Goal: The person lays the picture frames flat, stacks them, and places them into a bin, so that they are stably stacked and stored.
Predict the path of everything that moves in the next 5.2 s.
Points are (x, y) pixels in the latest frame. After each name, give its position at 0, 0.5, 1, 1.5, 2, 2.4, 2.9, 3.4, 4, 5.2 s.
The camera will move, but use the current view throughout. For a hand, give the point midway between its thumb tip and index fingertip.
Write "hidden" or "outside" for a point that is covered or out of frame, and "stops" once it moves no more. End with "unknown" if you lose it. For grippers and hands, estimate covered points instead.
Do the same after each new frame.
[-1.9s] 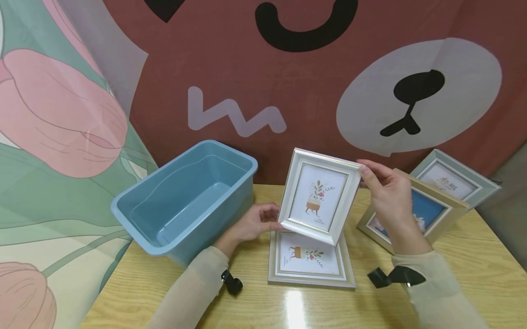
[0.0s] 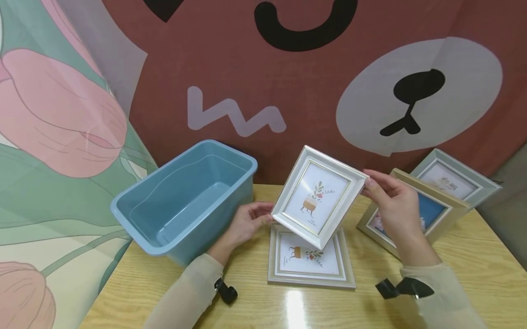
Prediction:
silver-white picture frame with deer print: (318, 196) (318, 195) (317, 196) (316, 198) (315, 200) (315, 201) (314, 204) (313, 207) (314, 210) (310, 223)
left hand: (275, 212) (273, 210) (270, 206) (268, 205) (266, 204) (267, 203) (264, 200) (264, 199) (265, 199) (269, 201)
right hand: (367, 174) (369, 178) (370, 183) (371, 190) (370, 194) (371, 198) (370, 208) (367, 217) (369, 222) (363, 249)

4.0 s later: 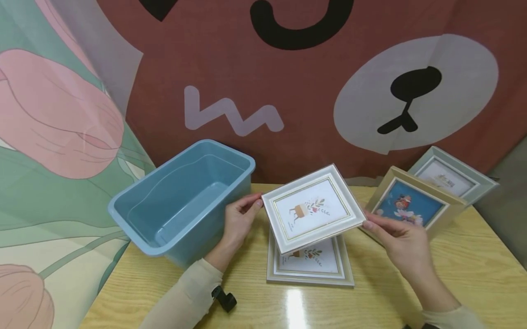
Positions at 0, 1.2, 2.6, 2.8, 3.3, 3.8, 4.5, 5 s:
silver-white picture frame with deer print: (312, 208) (309, 222) (307, 239) (307, 241) (308, 246) stops
left hand: (263, 199) (267, 201) (272, 215) (272, 218) (273, 221) (273, 222) (271, 216) (273, 210)
right hand: (367, 220) (361, 247) (356, 271) (356, 274) (356, 279) (355, 277) (361, 265) (377, 249)

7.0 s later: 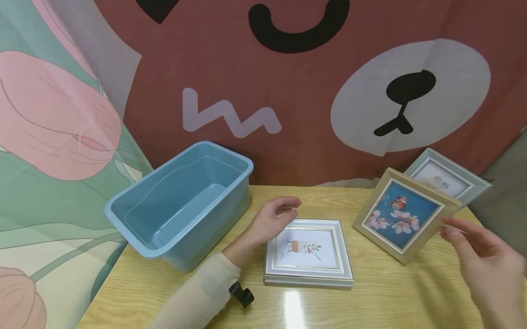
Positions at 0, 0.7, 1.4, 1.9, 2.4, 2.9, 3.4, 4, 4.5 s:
tan picture frame with blue bird print: (402, 215) (402, 215) (402, 215) (403, 215) (402, 211) (404, 206) (404, 200) (393, 194) (379, 192)
left hand: (301, 207) (310, 208) (318, 211) stops
right hand: (452, 224) (466, 217) (450, 209) (452, 211) (450, 205) (454, 196) (459, 189) (447, 178) (429, 174)

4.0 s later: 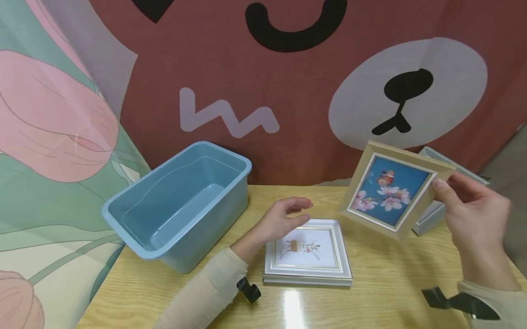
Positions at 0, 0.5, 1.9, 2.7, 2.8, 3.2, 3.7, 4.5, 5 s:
tan picture frame with blue bird print: (390, 191) (377, 189) (343, 193) (337, 195) (337, 195) (338, 196) (339, 194) (335, 193) (333, 192)
left hand: (314, 211) (314, 211) (306, 208) (306, 213) (306, 213) (305, 220) (301, 224) (295, 218) (290, 215)
right hand: (444, 174) (426, 170) (388, 167) (378, 171) (378, 171) (380, 171) stops

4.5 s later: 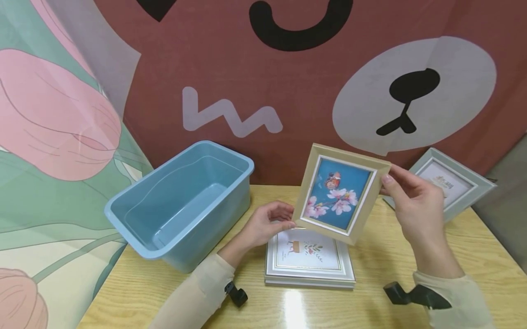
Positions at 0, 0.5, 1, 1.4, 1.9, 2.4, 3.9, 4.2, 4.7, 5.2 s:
tan picture frame with blue bird print: (338, 194) (336, 193) (334, 191) (332, 190) (329, 192) (326, 194) (319, 202) (318, 205) (317, 210) (314, 215)
left hand: (297, 219) (293, 215) (288, 211) (284, 210) (277, 205) (274, 202) (267, 196) stops
right hand: (387, 170) (387, 170) (388, 172) (388, 175) (389, 181) (388, 189) (380, 214) (379, 219) (376, 228) (370, 239)

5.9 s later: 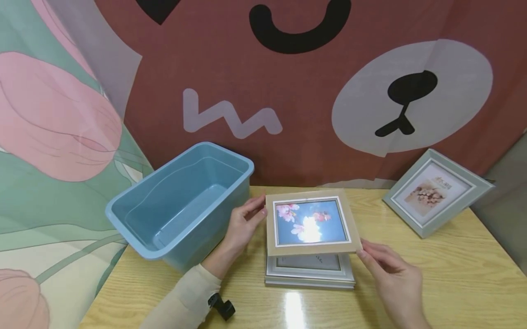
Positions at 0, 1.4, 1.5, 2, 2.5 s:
tan picture frame with blue bird print: (310, 222) (308, 241) stops
left hand: (268, 203) (270, 217) stops
right hand: (363, 250) (357, 271) (356, 273) (354, 275) (355, 269)

